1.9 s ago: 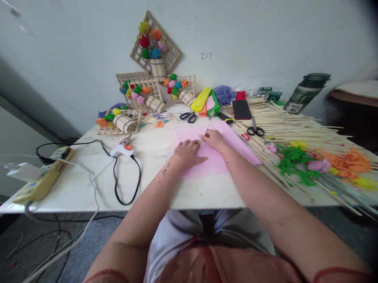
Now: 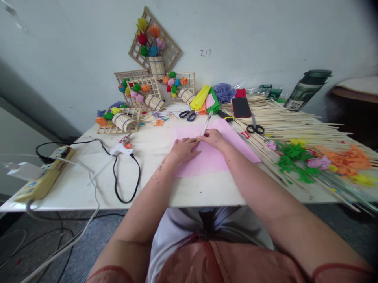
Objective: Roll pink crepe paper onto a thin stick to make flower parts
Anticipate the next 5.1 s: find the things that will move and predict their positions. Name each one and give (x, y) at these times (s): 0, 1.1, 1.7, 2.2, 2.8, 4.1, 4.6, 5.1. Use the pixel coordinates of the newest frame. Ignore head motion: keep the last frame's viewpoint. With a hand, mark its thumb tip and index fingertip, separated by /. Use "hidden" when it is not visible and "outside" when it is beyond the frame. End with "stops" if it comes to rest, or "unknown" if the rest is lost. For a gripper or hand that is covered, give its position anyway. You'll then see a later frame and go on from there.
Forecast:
white pen: (206, 125) (206, 125) (204, 127) (204, 126) (205, 126) (203, 127) (203, 127) (212, 136)
left hand: (201, 152)/(201, 142) (200, 151)/(197, 137) (199, 151)/(196, 135) (199, 151)/(196, 135) (199, 151)/(196, 135) (197, 151)/(192, 133) (197, 151)/(193, 132) (196, 151)/(195, 134)

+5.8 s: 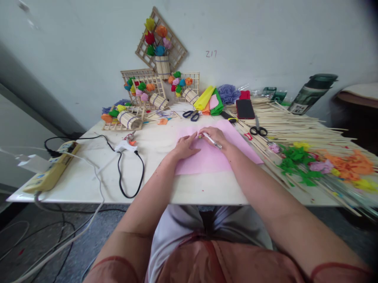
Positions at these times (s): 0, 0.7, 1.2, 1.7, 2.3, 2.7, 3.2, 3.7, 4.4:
white pen: (212, 140) (219, 137) (218, 138) (216, 138) (215, 138) (217, 136) (217, 137) (217, 136) (220, 135)
left hand: (199, 150)/(197, 132) (203, 150)/(201, 140) (203, 150)/(200, 140) (203, 150)/(200, 139) (208, 141)/(204, 141) (208, 144)/(206, 141) (208, 146)/(206, 139) (211, 147)/(206, 140) (212, 147)/(207, 139)
right hand: (203, 136)/(199, 134) (209, 136)/(206, 133) (208, 137)/(204, 135) (208, 138)/(203, 135) (208, 139)/(202, 135) (208, 136)/(204, 132) (207, 138)/(205, 133) (208, 138)/(205, 133) (211, 135)/(207, 130)

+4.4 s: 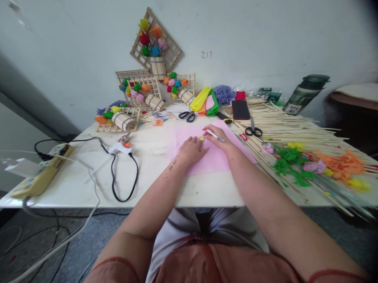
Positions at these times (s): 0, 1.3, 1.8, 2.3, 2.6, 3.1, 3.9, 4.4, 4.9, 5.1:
white pen: (215, 136) (211, 139) (211, 138) (209, 138) (210, 138) (212, 138) (215, 127) (211, 128) stops
right hand: (206, 137)/(203, 131) (204, 138)/(200, 134) (204, 137)/(201, 133) (203, 137)/(199, 134) (204, 136)/(200, 133) (204, 139)/(199, 134) (201, 134)/(199, 133) stops

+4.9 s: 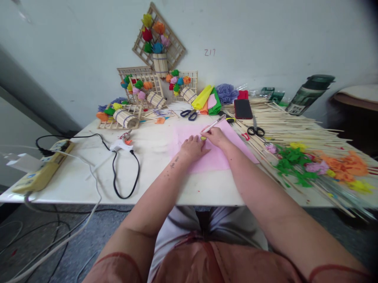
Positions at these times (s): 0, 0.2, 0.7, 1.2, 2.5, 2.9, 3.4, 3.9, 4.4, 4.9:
left hand: (210, 150)/(204, 141) (211, 152)/(204, 140) (212, 153)/(204, 140) (210, 151)/(203, 140) (217, 154)/(203, 139) (218, 158)/(203, 139) (219, 158)/(204, 138) unknown

